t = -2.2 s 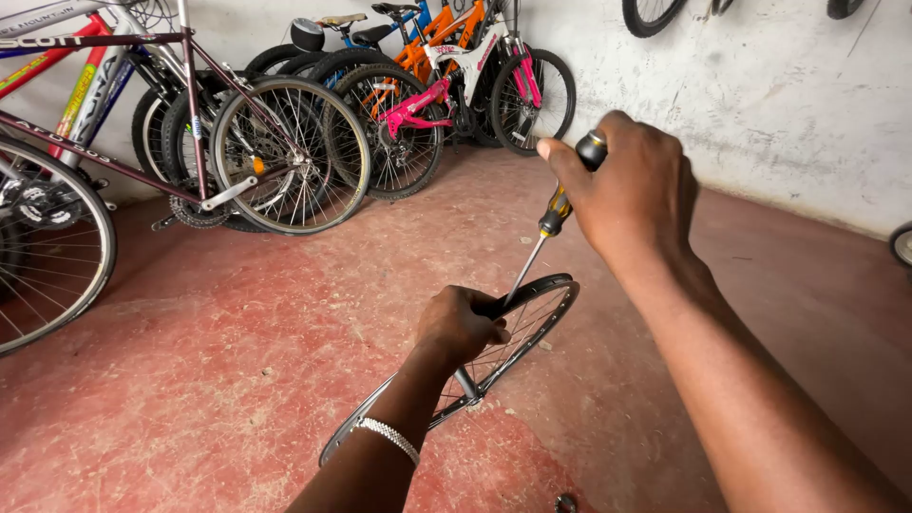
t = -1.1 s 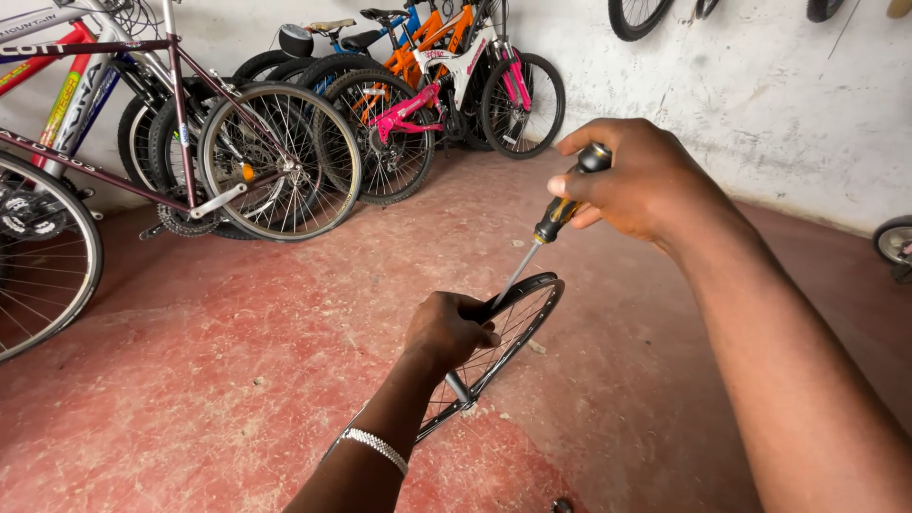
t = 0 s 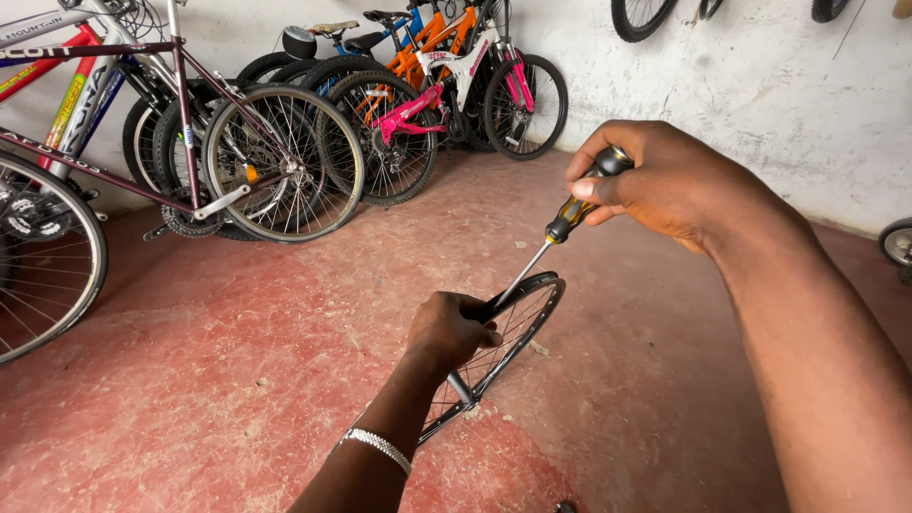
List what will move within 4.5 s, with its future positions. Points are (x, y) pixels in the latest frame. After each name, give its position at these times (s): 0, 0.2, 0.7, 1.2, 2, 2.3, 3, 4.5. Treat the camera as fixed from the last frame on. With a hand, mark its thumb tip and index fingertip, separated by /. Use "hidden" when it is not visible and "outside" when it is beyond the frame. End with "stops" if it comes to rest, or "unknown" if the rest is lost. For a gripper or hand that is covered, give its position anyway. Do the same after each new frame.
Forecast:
black and yellow screwdriver: (559, 229) (557, 229) (551, 232) (555, 239) (550, 235) (539, 230) (555, 212) (549, 223)
bicycle wheel without tire: (460, 379) (459, 379) (461, 380) (459, 383) (458, 380) (454, 384) (445, 380) (425, 376)
left hand: (496, 345)/(493, 316) (495, 341)/(490, 316) (498, 346)/(496, 316) (499, 344)/(495, 317) (498, 341)/(492, 313) (502, 347)/(496, 317) (496, 337)/(478, 319) (468, 329)/(473, 331)
right hand: (582, 190)/(574, 174) (581, 199)/(573, 184) (575, 197)/(563, 179) (574, 203)/(587, 205) (570, 203)/(586, 194) (543, 166)/(587, 208) (549, 183)/(570, 184) (538, 194)/(552, 198)

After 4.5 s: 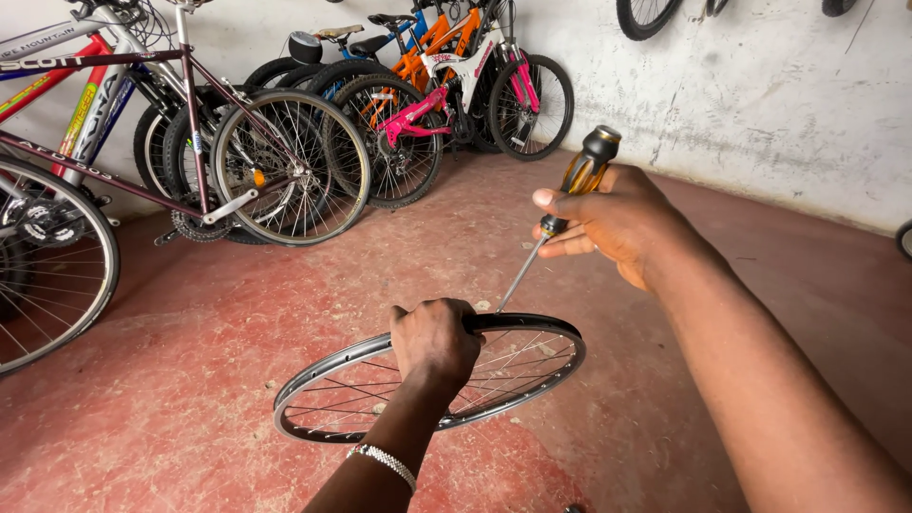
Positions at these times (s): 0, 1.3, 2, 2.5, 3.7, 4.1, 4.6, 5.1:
black and yellow screwdriver: (553, 225) (525, 247) (541, 226) (547, 233) (537, 222) (540, 222) (543, 228) (542, 231)
bicycle wheel without tire: (430, 379) (449, 370) (448, 369) (451, 371) (455, 380) stops
left hand: (473, 332)/(478, 333) (487, 348)/(490, 335) (485, 334)/(496, 327) (495, 344)/(501, 327) (489, 333)/(498, 331) stops
right hand: (542, 196)/(556, 200) (509, 242)/(515, 231) (529, 227)/(557, 131) (575, 188)/(563, 137) (541, 181)/(556, 109) (535, 185)/(556, 131) (537, 173)/(561, 128) (568, 195)/(541, 136)

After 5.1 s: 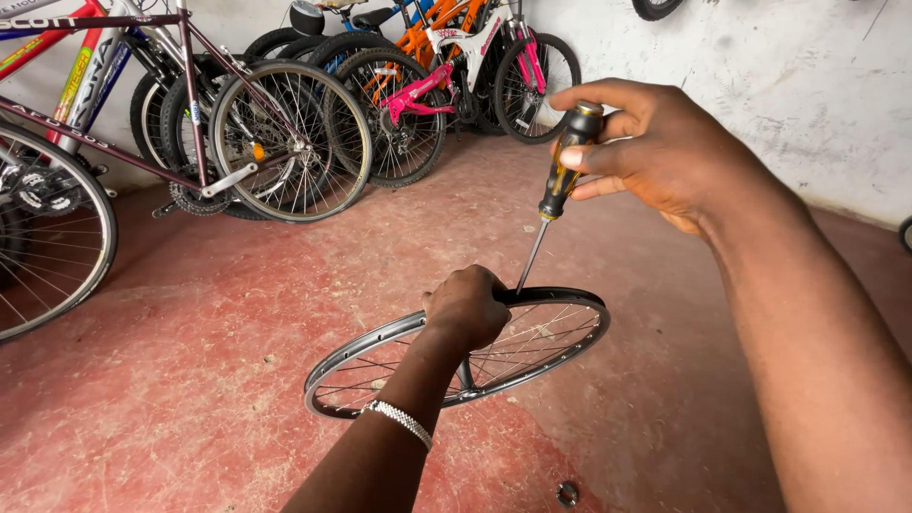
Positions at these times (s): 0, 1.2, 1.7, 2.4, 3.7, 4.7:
black and yellow screwdriver: (553, 204) (547, 213) (547, 209) (562, 217) (526, 218) (534, 208)
bicycle wheel without tire: (460, 356) (454, 353) (451, 353) (455, 356) (443, 353) (417, 345)
left hand: (496, 311)/(505, 309) (491, 315)/(508, 311) (485, 314)/(499, 307) (495, 322)/(507, 313) (483, 322)/(495, 312) (440, 303)/(464, 295)
right hand: (581, 166)/(556, 105) (547, 148)/(594, 158) (561, 170)/(560, 134) (566, 160)/(607, 157) (492, 162)/(544, 165) (535, 182)/(554, 178)

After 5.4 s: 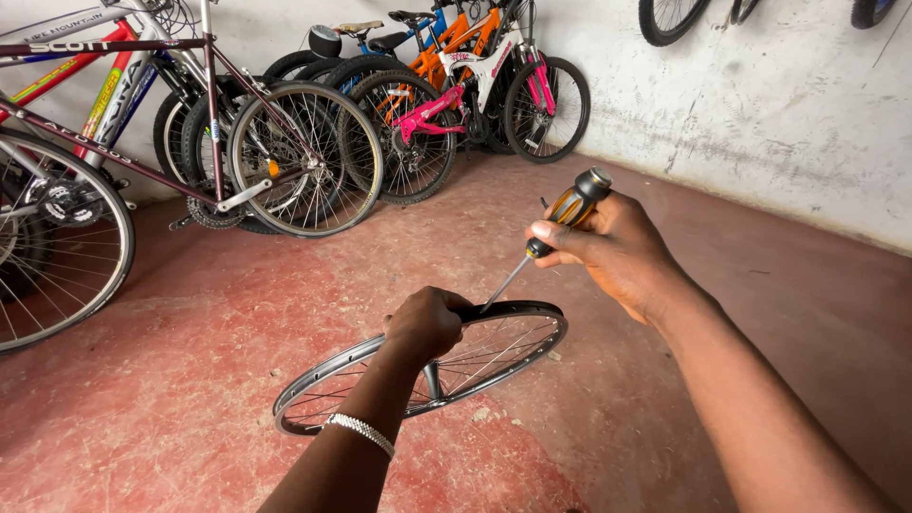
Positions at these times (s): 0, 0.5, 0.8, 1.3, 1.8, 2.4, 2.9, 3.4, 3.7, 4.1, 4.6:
black and yellow screwdriver: (543, 242) (543, 229) (547, 234) (545, 231) (554, 234) (566, 241) (555, 229) (556, 220) (561, 223) (568, 220) (565, 232)
bicycle wheel without tire: (426, 369) (427, 366) (429, 365) (430, 367) (432, 370) (435, 372) (443, 375) stops
left hand: (458, 335)/(480, 319) (456, 328)/(477, 315) (459, 326)/(481, 316) (461, 326)/(482, 315) (471, 322)/(478, 311) (474, 318)/(483, 315) (482, 316)/(490, 318) (478, 322)/(488, 317) (472, 341)/(497, 338) (475, 347)/(494, 338) (474, 340)/(498, 331)
right hand: (537, 229)/(552, 218) (549, 211)/(590, 125) (558, 197)/(579, 153) (555, 198)/(580, 169) (585, 201)/(595, 151) (584, 205)/(604, 194) (582, 220)/(563, 154) (569, 202)/(576, 178) (568, 203)/(565, 193) (576, 202)/(572, 186) (583, 228)/(562, 202)

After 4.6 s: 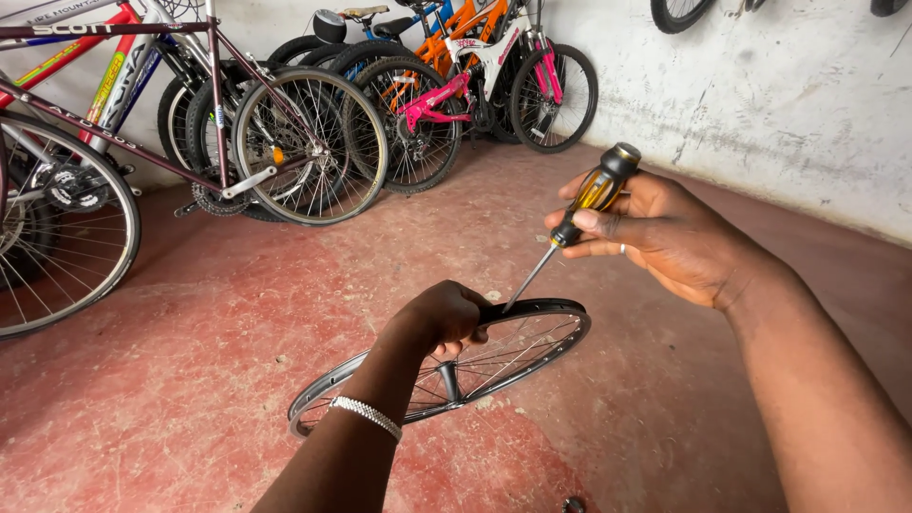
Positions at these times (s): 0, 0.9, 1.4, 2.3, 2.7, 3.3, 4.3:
black and yellow screwdriver: (569, 229) (561, 223) (569, 224) (546, 240) (558, 235) (600, 214) (583, 234)
bicycle wheel without tire: (445, 370) (442, 375) (442, 372) (423, 370) (419, 369) (487, 371) (461, 365)
left hand: (476, 337)/(499, 328) (484, 331)/(503, 317) (483, 325)/(496, 307) (477, 319)/(451, 302) (471, 318)/(474, 308) (483, 292)/(477, 285) (498, 328)/(491, 327)
right hand: (588, 225)/(566, 198) (551, 226)/(597, 110) (589, 208)/(613, 160) (556, 228)/(592, 207) (569, 212)/(584, 212) (613, 186)/(635, 189) (586, 214)/(595, 205)

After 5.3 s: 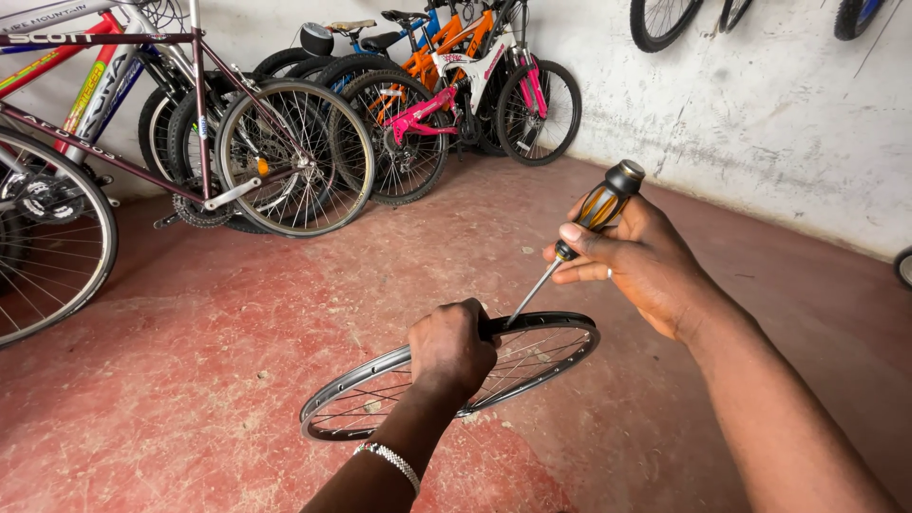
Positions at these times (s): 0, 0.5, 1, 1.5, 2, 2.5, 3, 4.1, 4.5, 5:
black and yellow screwdriver: (569, 247) (561, 244) (561, 231) (554, 230) (539, 232) (550, 228) (555, 232) (559, 238) (567, 234) (550, 234)
left hand: (489, 340)/(482, 340) (487, 339)/(483, 337) (500, 339)/(497, 321) stops
right hand: (567, 229)/(572, 216) (552, 242)/(577, 223) (551, 214)/(605, 110) (552, 204)/(570, 121) (548, 203)/(556, 112) (573, 207)/(581, 126) (563, 192)/(592, 121) (563, 188)/(589, 160) (578, 190)/(604, 149) (548, 216)/(574, 150)

